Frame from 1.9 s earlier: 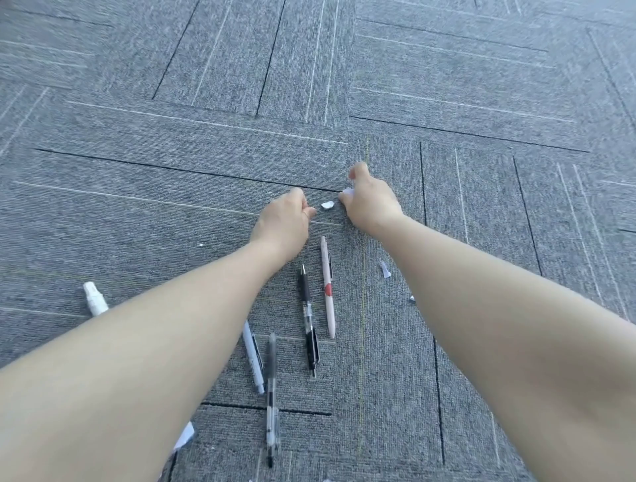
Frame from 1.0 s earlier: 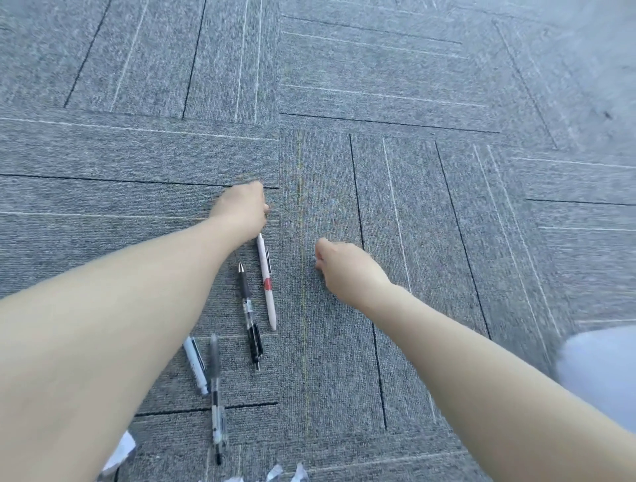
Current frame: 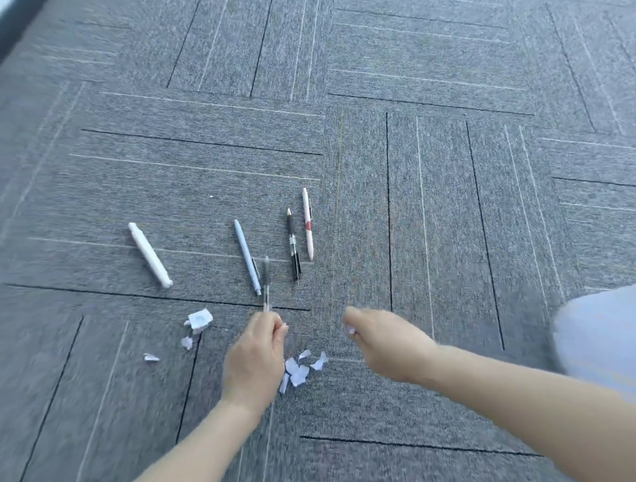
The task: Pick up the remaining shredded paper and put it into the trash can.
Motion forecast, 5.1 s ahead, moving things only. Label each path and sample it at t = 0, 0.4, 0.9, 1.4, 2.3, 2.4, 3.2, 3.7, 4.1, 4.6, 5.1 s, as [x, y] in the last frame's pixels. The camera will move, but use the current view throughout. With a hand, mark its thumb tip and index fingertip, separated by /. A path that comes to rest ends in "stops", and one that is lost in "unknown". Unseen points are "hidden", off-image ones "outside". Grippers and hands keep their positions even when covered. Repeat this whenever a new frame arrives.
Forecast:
bunch of shredded paper: [298, 370] [276, 367] [275, 355] [498, 271] hidden hidden hidden hidden hidden hidden hidden
handful of white paper scraps: hidden hidden hidden [230, 350] [230, 350] [230, 350] [230, 350] [214, 341] [225, 330] [232, 336] [238, 343]
crumpled white paper scrap: [199, 320] [199, 320] [199, 320] [199, 320] [199, 320] [199, 320] [215, 339] hidden hidden hidden hidden
left hand: [280, 327]/[277, 337] [280, 384]/[260, 362] [273, 353]/[263, 360] [425, 279]/[411, 300] [563, 214]/[565, 219] [401, 236]/[409, 235] [208, 330]/[199, 329] [154, 345]/[157, 338] [187, 353]/[160, 351] [155, 341]/[155, 353] [125, 381]/[132, 369]
right hand: [360, 329]/[352, 331] [293, 391]/[299, 346] [291, 352]/[291, 349] [517, 224]/[511, 250] [628, 218]/[624, 214] [418, 246]/[410, 247] [257, 342]/[258, 343] [241, 343]/[227, 343] [226, 338]/[226, 325] [239, 316]/[232, 318] [251, 322]/[246, 330]

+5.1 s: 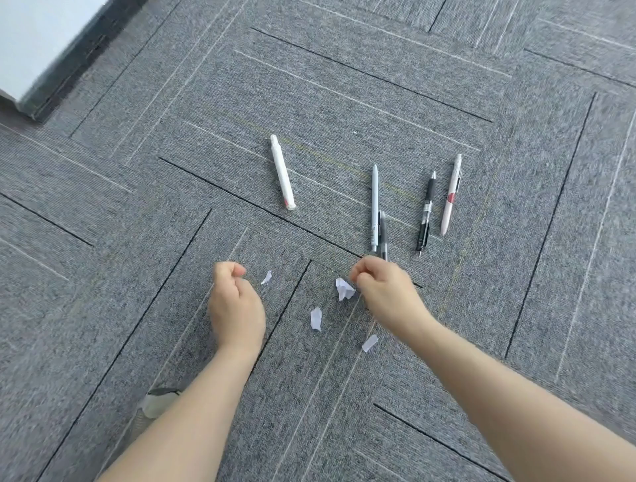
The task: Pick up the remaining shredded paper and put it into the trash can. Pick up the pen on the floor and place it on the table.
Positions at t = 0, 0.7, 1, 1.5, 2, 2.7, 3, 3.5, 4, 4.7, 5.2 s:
light blue pen: [375, 208] [375, 208] [375, 208] [375, 208] [375, 208] [375, 208] [375, 208] [375, 208] [375, 208] [393, 206] [268, 161]
clear gray pen: [384, 241] [384, 241] [384, 241] [384, 241] [384, 241] [384, 241] [384, 241] [384, 241] [384, 241] [394, 266] [389, 217]
black pen: [426, 213] [426, 213] [426, 213] [426, 213] [426, 213] [426, 213] [426, 213] [426, 213] [426, 213] [424, 227] [356, 171]
pale pink pen with red band: [451, 195] [451, 195] [451, 195] [451, 195] [451, 195] [451, 195] [451, 195] [451, 195] [451, 195] [439, 187] [356, 155]
handful of white paper scraps: [344, 289] hidden hidden hidden hidden outside hidden hidden hidden hidden hidden
oblong white paper scrap: [316, 319] [316, 319] [319, 316] [322, 314] [322, 326] outside hidden hidden hidden hidden hidden
left hand: [237, 281]/[247, 272] [285, 305]/[294, 295] [328, 316]/[313, 317] [322, 309]/[313, 317] [320, 308]/[313, 318] [633, 229]/[627, 257] unknown
right hand: [363, 274]/[355, 280] [372, 314]/[361, 316] [367, 344]/[365, 329] [376, 299]/[382, 307] [379, 297]/[366, 294] outside unknown

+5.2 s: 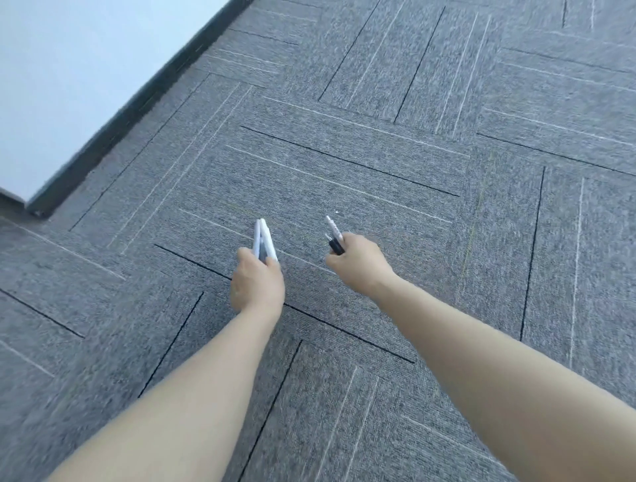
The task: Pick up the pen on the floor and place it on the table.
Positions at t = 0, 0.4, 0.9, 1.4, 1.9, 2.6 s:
thick white pen: [269, 246] [272, 244] [409, 149] hidden hidden hidden
light blue pen: [256, 246] [233, 245] [332, 125] hidden hidden hidden
clear gray pen: [372, 297] [361, 254] [342, 183] hidden hidden hidden
black pen: [339, 251] [275, 244] [420, 172] hidden hidden hidden
pale pink pen with red band: [338, 237] [273, 232] [440, 116] hidden hidden hidden
left hand: [263, 254]/[257, 260] [239, 247]/[238, 258] [353, 122]/[361, 137] unknown
right hand: [330, 254]/[337, 257] [270, 250]/[279, 251] [396, 157]/[397, 147] unknown

